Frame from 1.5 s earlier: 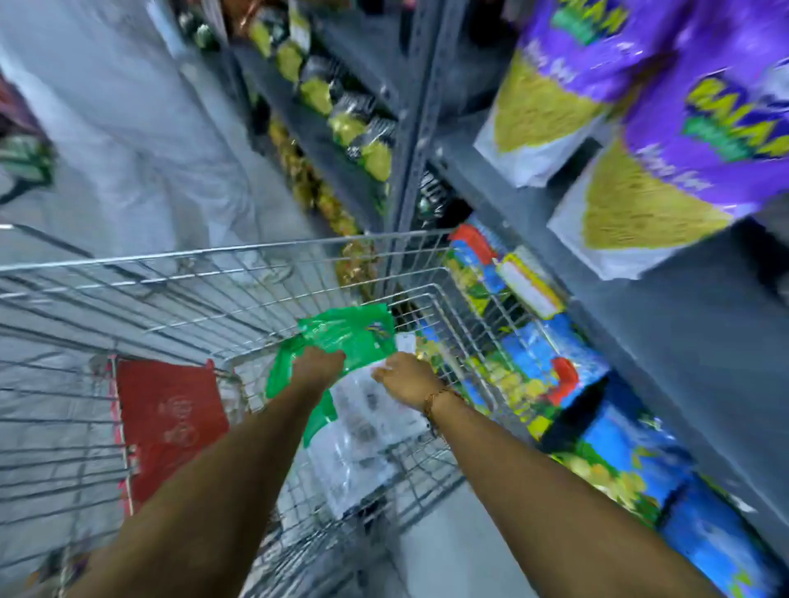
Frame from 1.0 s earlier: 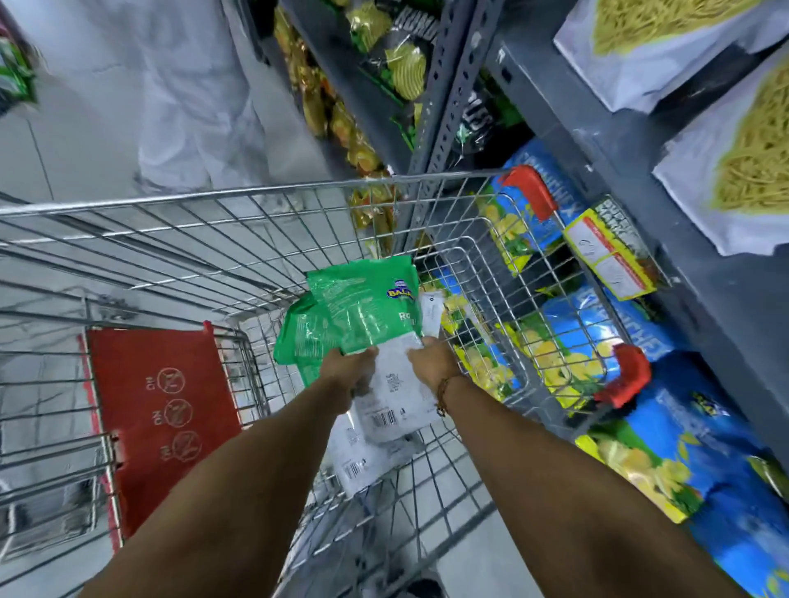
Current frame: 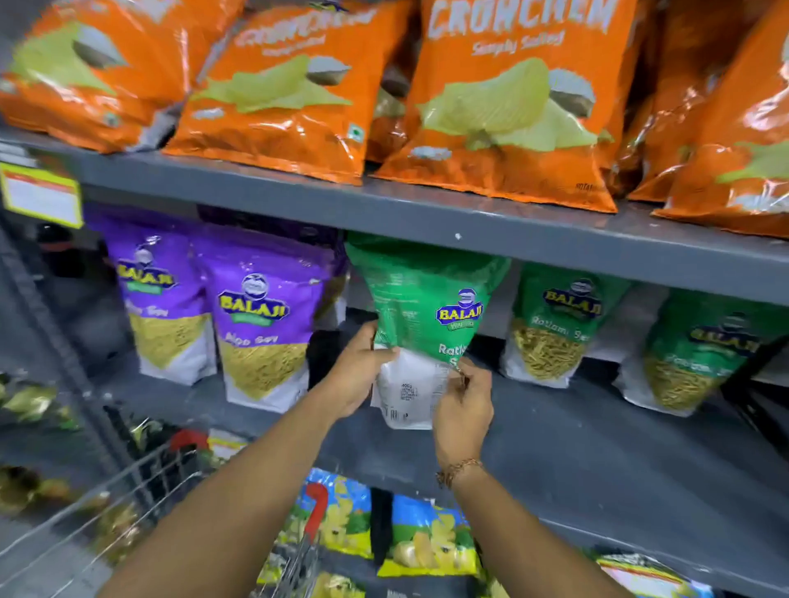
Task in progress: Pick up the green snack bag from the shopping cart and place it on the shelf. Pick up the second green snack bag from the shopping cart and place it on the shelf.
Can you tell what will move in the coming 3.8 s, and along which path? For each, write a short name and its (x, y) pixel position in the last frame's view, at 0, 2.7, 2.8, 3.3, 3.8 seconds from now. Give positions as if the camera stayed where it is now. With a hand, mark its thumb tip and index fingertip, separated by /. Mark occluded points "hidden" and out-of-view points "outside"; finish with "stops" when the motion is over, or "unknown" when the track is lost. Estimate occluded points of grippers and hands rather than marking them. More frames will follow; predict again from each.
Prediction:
green Balaji Ratlami Sev snack bag: (420, 325) hidden hidden (421, 345) (421, 345)
green Balaji Ratlami Sev snack bag: hidden outside outside (168, 518) (591, 416)
left hand: (392, 360)/(397, 330) outside outside (237, 567)/(194, 566) (560, 444)/(528, 434)
right hand: (455, 379)/(452, 367) outside (134, 594)/(122, 595) (304, 532)/(294, 522) (617, 474)/(614, 472)

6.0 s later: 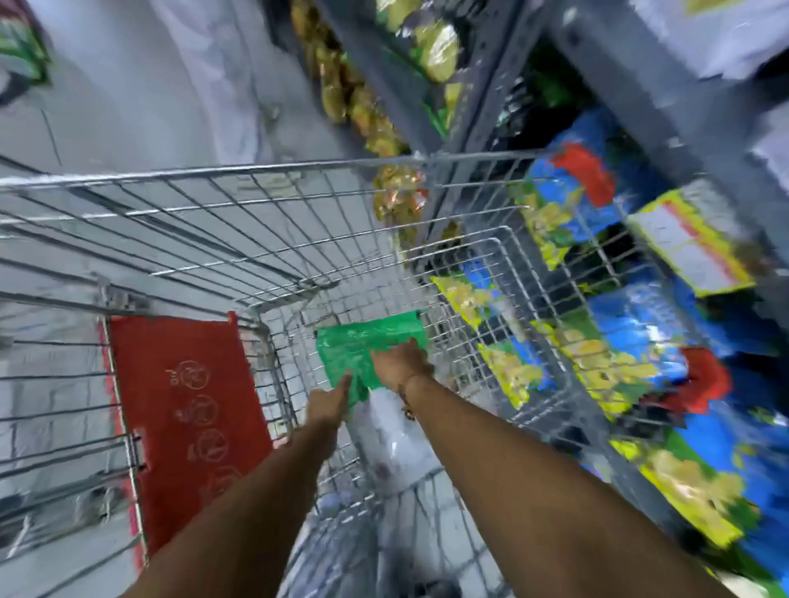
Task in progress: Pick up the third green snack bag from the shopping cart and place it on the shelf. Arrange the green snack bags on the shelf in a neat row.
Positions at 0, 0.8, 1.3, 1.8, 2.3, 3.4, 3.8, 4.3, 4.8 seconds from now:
green Balaji Ratlami Sev snack bag: (383, 395) outside hidden hidden hidden hidden hidden hidden hidden
left hand: (356, 378)/(353, 398) outside unknown
right hand: (376, 358)/(392, 359) outside unknown

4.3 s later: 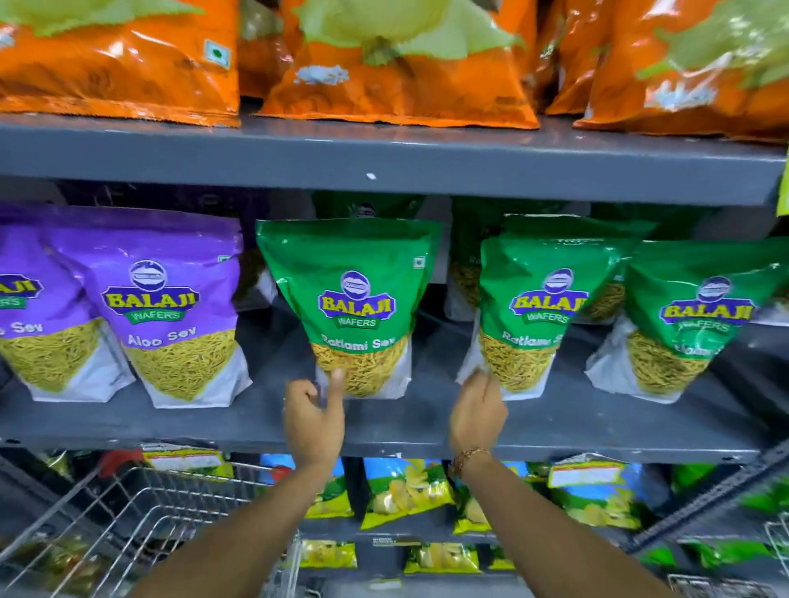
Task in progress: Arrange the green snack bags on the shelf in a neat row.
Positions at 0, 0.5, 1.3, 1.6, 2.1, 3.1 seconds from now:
green Balaji Ratlami Sev snack bag: (540, 314) (529, 311) (532, 316) (522, 311) stops
green Balaji Ratlami Sev snack bag: (690, 321) (690, 321) (670, 316) (652, 315) (659, 313) (664, 320)
left hand: (345, 372)/(329, 398) (481, 253)/(487, 261) (603, 371)/(611, 400) (637, 277)/(628, 272) (661, 292)/(670, 292) (722, 363)/(644, 327)
right hand: (486, 371)/(461, 381) (609, 259)/(604, 260) (767, 352)/(730, 358) (784, 279)/(784, 273) (754, 312)/(732, 301) (755, 338)/(707, 333)

